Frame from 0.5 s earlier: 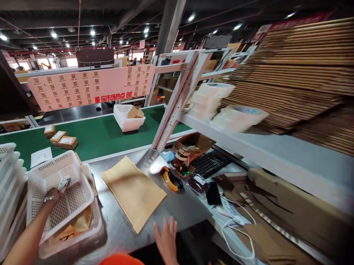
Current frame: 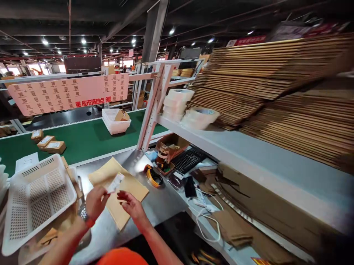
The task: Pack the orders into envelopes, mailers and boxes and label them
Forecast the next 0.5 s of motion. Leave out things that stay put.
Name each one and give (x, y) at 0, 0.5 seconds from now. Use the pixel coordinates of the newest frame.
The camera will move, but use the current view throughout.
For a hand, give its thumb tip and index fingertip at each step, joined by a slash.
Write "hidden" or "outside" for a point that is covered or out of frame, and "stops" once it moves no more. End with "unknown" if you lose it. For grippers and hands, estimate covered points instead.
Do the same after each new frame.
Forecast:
white shipping label: (116, 183) (153, 211)
left hand: (106, 192)/(106, 195) (161, 228)/(155, 230)
right hand: (122, 200)/(120, 194) (161, 215)/(155, 221)

